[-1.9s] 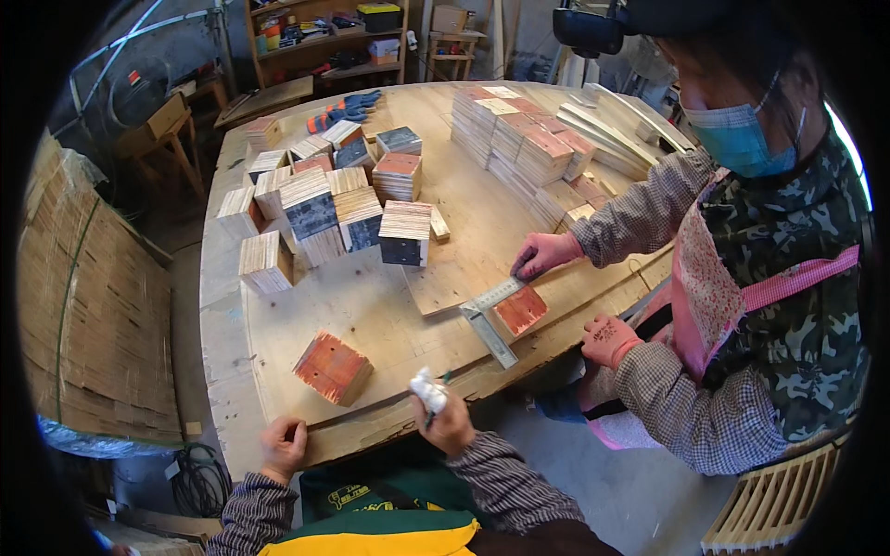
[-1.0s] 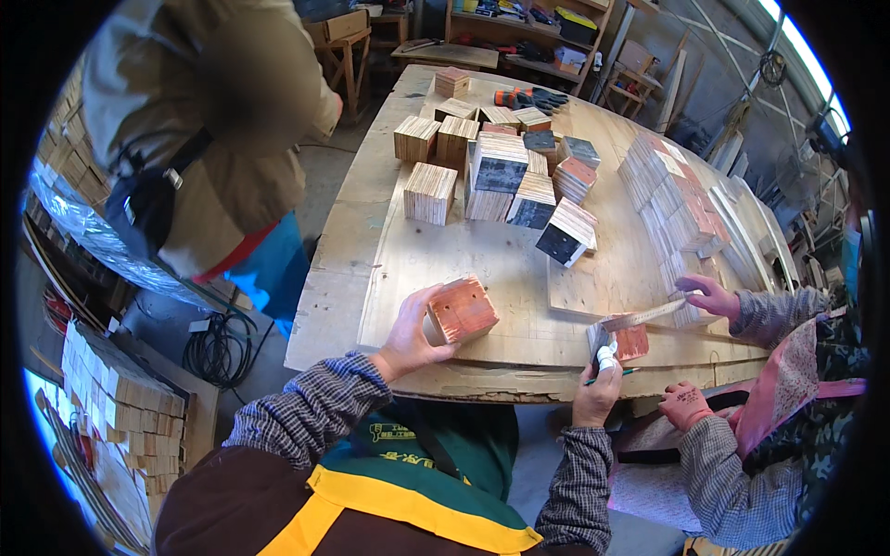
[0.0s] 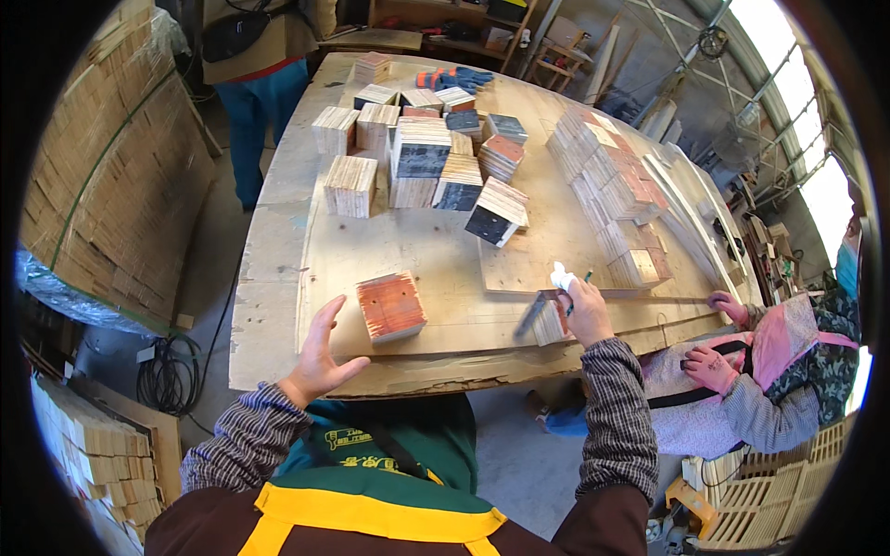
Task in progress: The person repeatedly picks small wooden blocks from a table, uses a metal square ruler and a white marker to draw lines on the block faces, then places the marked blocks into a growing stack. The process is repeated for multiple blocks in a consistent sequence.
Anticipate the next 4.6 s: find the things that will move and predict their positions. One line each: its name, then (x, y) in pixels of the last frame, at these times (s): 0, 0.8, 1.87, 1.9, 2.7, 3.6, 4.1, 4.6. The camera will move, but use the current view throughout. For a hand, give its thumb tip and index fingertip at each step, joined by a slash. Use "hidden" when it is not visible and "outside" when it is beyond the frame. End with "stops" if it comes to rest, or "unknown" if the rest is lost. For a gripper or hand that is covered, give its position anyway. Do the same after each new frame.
metal square ruler: (578, 295) (427, 312) (320, 247) (320, 255) (372, 299) (356, 294) stops
green pencil: (578, 292) (481, 303) (441, 387) (438, 386) (483, 353) (492, 340) hidden hidden
left hand: (365, 363)/(342, 300) (363, 329)/(356, 278) (414, 369)/(406, 323) (420, 370)/(418, 327) (401, 338)/(371, 273) (341, 282)/(353, 275) (365, 309)/(359, 286) (383, 328)/(376, 296)
right hand: (562, 296)/(562, 280) (455, 313)/(445, 290) (410, 367)/(442, 329) (402, 366)/(439, 329) (464, 325)/(463, 317) (471, 322)/(491, 304) (448, 308)/(454, 298) (444, 311)/(453, 297)

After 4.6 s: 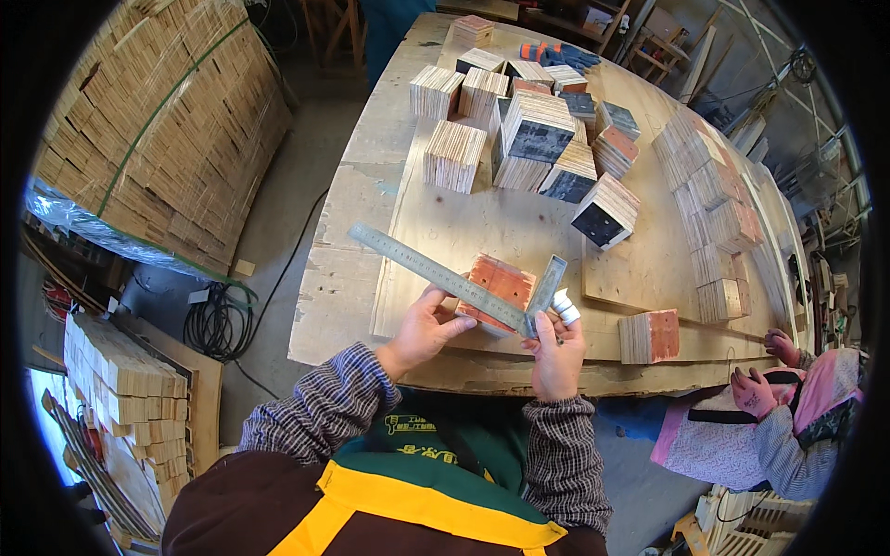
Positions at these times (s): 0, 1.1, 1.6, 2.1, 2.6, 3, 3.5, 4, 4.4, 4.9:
red-topped plywood block: (496, 293) (505, 316) (505, 302) (510, 301) (512, 300) (512, 301) (512, 295) stops
metal square ruler: (456, 285) (546, 266) (494, 269) (468, 293) (465, 306) (460, 307) (497, 260) (505, 268) (478, 277) (472, 280)
green pencil: hidden hidden hidden (569, 345) (568, 347) (568, 348) (584, 361) (590, 365) (569, 359) (554, 357)
left hand: (472, 320)/(468, 282) (459, 300)/(499, 304) (500, 342)/(480, 256) (495, 339)/(485, 266) (497, 339)/(489, 263) (497, 340)/(490, 266) (478, 308)/(477, 280) (474, 300)/(473, 289) (454, 313)/(451, 286) (491, 312)/(485, 274)
right hand: (541, 313)/(551, 298) (613, 348)/(621, 335) (585, 318)/(591, 300) (557, 318)/(565, 301) (552, 325)/(563, 307) (550, 329)/(560, 311) (580, 330)/(585, 316) (586, 336)/(591, 323) (562, 329)/(571, 315) (546, 329)/(560, 315)

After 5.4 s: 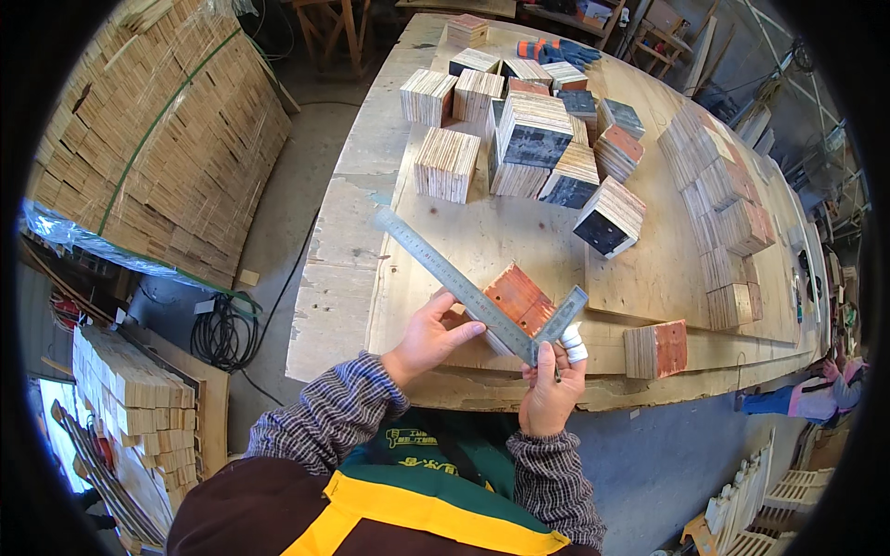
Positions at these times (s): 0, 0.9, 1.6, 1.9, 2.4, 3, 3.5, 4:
green pencil: (558, 371) (552, 372) (553, 371) (561, 373) (583, 356) (568, 344) (537, 298) (543, 304)
left hand: (480, 329)/(479, 293) (478, 326)/(477, 292) (486, 321)/(478, 289) (491, 315)/(480, 288) (492, 315)/(479, 288) stops
right hand: (547, 345)/(560, 331) (540, 347)/(560, 332) (542, 346)/(560, 333) (550, 350)/(563, 336) (599, 330)/(568, 330) (572, 313)/(557, 305) (527, 268)/(512, 267) (536, 274)/(521, 275)

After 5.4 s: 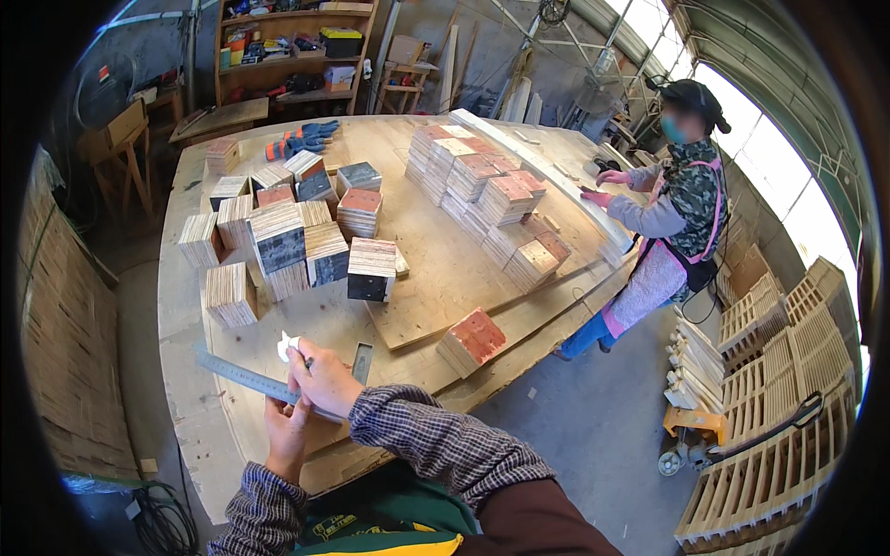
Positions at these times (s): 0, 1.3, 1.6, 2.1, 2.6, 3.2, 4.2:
red-topped plywood block: hidden (306, 381) (317, 378) hidden hidden (323, 377) (327, 375)
green pencil: (305, 363) (329, 372) (355, 377) (308, 365) (314, 366) (355, 372) (387, 386)
right hand: (288, 355)/(286, 358) (310, 364)/(308, 365) (336, 370)/(334, 377) (290, 359)/(289, 365) (297, 358)/(298, 368) (332, 363)/(329, 373) (368, 378)/(381, 360)

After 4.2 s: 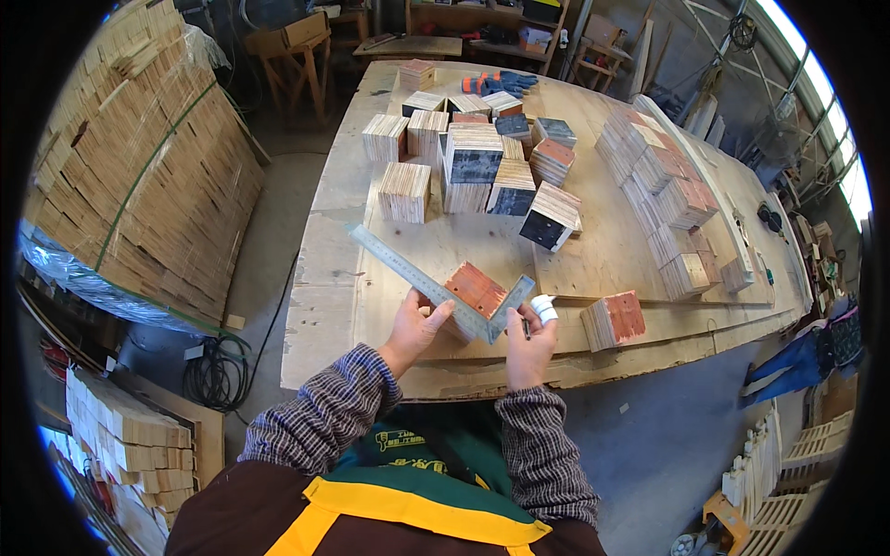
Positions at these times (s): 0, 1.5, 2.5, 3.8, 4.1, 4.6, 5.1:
red-topped plywood block: (473, 295) (468, 348) (536, 385) (530, 385) (531, 385) (531, 370) (538, 363)
metal square ruler: (435, 293) (458, 313) stops
green pencil: (526, 327) (532, 389) (604, 438) (590, 440) (590, 441) (583, 411) (599, 390)
left hand: (452, 308)/(439, 289) (460, 400)/(439, 330) (514, 428)/(512, 353) (515, 427)/(512, 359) (514, 428)/(511, 359) (511, 414)/(512, 350) (522, 407)/(516, 337)
right hand: (512, 312)/(530, 301) (537, 389)/(537, 377) (567, 438)/(595, 427) (572, 421)/(603, 408) (568, 420)/(604, 406) (509, 419)/(587, 386) (515, 407)/(591, 373)

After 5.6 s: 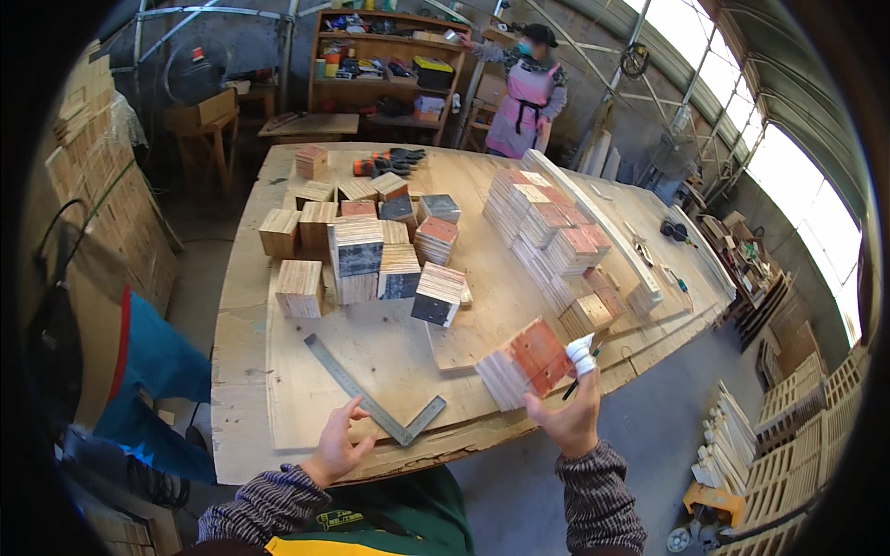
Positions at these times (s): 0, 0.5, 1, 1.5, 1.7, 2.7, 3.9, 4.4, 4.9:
red-topped plywood block: (535, 357) (589, 343) (578, 335) (486, 319) (451, 338) (381, 369) (381, 369) (379, 372) (411, 429)
green pencil: (578, 378) (628, 355) (619, 341) (538, 311) (504, 318) (430, 457) (449, 414) (449, 440) (460, 430)
left hand: (374, 442)/(360, 400) (367, 439)/(360, 412) (366, 436)/(361, 413) (365, 436)/(360, 414) (364, 435)/(361, 414) (367, 428)/(363, 407) (387, 423)/(369, 386) (379, 406)/(354, 359) (397, 466)/(401, 423)
right hand: (533, 397)/(575, 349) (598, 355)/(622, 348) (581, 339)/(611, 336) (486, 330)/(524, 306) (448, 351)/(485, 318) (391, 477)/(411, 450) (413, 435)/(434, 401) (421, 458)/(434, 429) (395, 468)/(446, 423)

